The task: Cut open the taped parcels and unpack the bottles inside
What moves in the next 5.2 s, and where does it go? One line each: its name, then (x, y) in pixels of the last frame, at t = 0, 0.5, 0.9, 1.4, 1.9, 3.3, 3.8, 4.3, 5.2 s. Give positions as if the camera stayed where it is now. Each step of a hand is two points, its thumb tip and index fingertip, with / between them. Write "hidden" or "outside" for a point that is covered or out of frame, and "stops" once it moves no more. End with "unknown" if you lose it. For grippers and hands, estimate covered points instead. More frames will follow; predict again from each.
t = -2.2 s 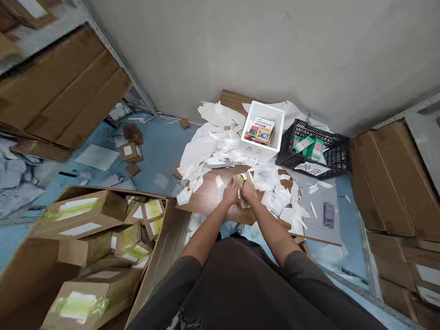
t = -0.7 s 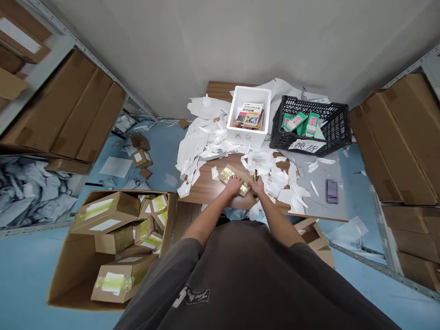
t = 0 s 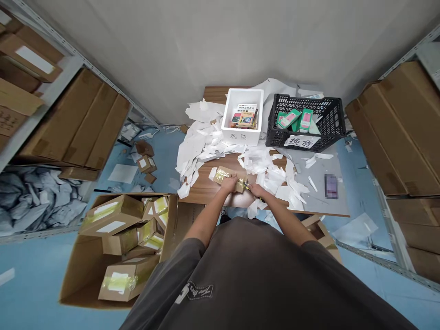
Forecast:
black and yellow utility knife: (248, 187) (250, 196) (254, 194) (251, 190) hidden (253, 187) (255, 191) (255, 192) (250, 191)
left hand: (236, 191)/(238, 181) (234, 192)/(239, 179) (234, 184)/(234, 168) (235, 184)/(234, 172) (230, 181)/(224, 171) (238, 194)/(239, 181) (239, 194)/(238, 178) (238, 186)/(235, 172) (236, 185)/(232, 175)

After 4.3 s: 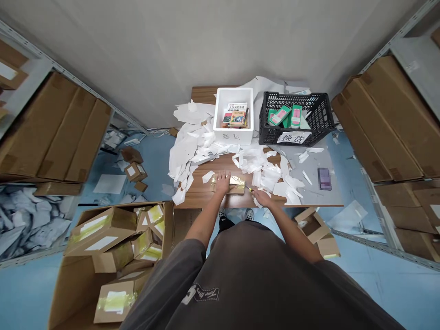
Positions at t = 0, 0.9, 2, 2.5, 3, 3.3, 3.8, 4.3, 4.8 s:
small taped cardboard parcel: (232, 184) (232, 187) (220, 184) (215, 182) (209, 182) (212, 181) (212, 186) (212, 183) (200, 184)
black and yellow utility knife: (253, 192) (248, 191) (270, 194) stops
left hand: (236, 187)/(231, 173) (233, 186)/(228, 176) (220, 190)/(212, 182) (215, 188)/(208, 180) (200, 188)/(200, 179) (208, 183)/(209, 177) (211, 203)/(208, 182) (211, 202)/(208, 199) (200, 202)/(198, 199)
right hand: (252, 191)/(251, 192) (241, 191)/(246, 189) (258, 186)/(259, 183) (220, 183)/(222, 177) (216, 185)/(219, 175) (221, 184)/(224, 185) (222, 185)/(226, 187) unknown

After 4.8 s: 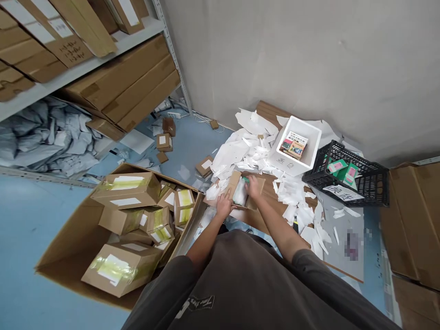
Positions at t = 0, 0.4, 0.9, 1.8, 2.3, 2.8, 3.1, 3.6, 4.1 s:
small taped cardboard parcel: (243, 191) (239, 190) (239, 191) (240, 190) (238, 190) stops
green and pink product box: hidden hidden (238, 188) (237, 187) (235, 188) (274, 187) (270, 208) stops
left hand: (236, 207)/(234, 203) (231, 206)/(230, 204) (231, 206)/(228, 203) (230, 206)/(227, 204) (229, 206)/(227, 203) (225, 205)/(223, 200) (228, 205)/(229, 193) (264, 209)/(275, 198) (271, 211)/(271, 200)
right hand: (245, 185)/(243, 177) (233, 192)/(238, 177) (239, 190)/(239, 180) (240, 195)/(240, 177) (240, 192)/(237, 178) (278, 195)/(278, 177) (276, 210)/(266, 197) (284, 213)/(281, 202) (290, 220)/(304, 219)

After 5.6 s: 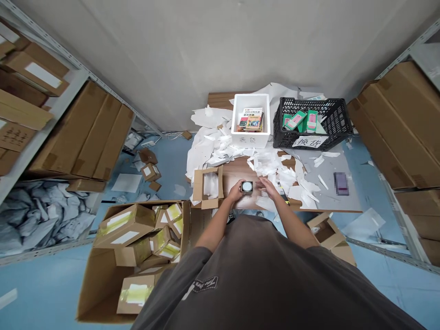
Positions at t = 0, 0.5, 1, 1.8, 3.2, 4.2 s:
green and pink product box: (246, 188) (247, 188) (249, 188) (248, 188) (245, 202) (245, 202)
pale bottle with light blue lid: (246, 186) (246, 186) (246, 186) (247, 187) (257, 144) (257, 134)
left hand: (247, 194)/(246, 181) (247, 195)/(245, 182) (248, 194)/(246, 182) (249, 194)/(247, 181) (256, 169)/(242, 134) (263, 165)/(247, 129)
right hand: (258, 181)/(257, 180) (246, 184)/(250, 182) (247, 172)/(250, 175) (252, 192)/(244, 183) (253, 155)/(257, 124) (249, 155)/(270, 109)

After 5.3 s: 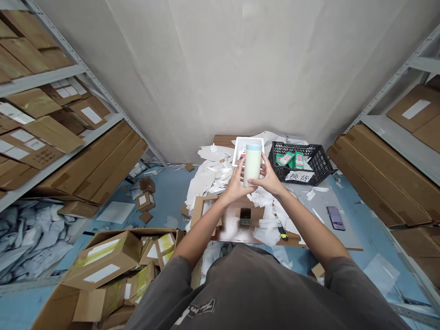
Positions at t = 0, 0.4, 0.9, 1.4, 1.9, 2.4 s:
pale bottle with light blue lid: (252, 165) (252, 165) (249, 170) (249, 178) (246, 194) (246, 206)
left hand: (257, 188)/(242, 157) (257, 189)/(242, 158) (255, 192)/(240, 160) (255, 203)/(243, 171) (248, 188)/(248, 174) (249, 206)/(249, 195)
right hand: (248, 181)/(261, 150) (247, 182)/(259, 151) (247, 186)/(257, 155) (249, 193)/(256, 164) (247, 211)/(251, 186) (249, 224)/(250, 203)

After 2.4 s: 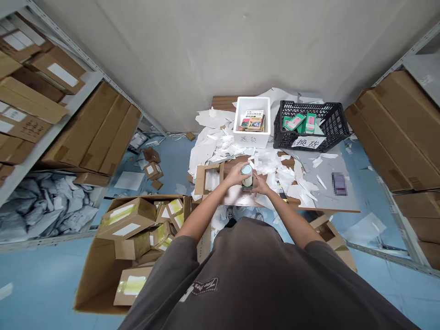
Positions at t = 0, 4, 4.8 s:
green and pink product box: (247, 187) (241, 152) (335, 109)
right hand: (249, 192)/(251, 172) (242, 162)/(248, 151) (320, 126)/(327, 120)

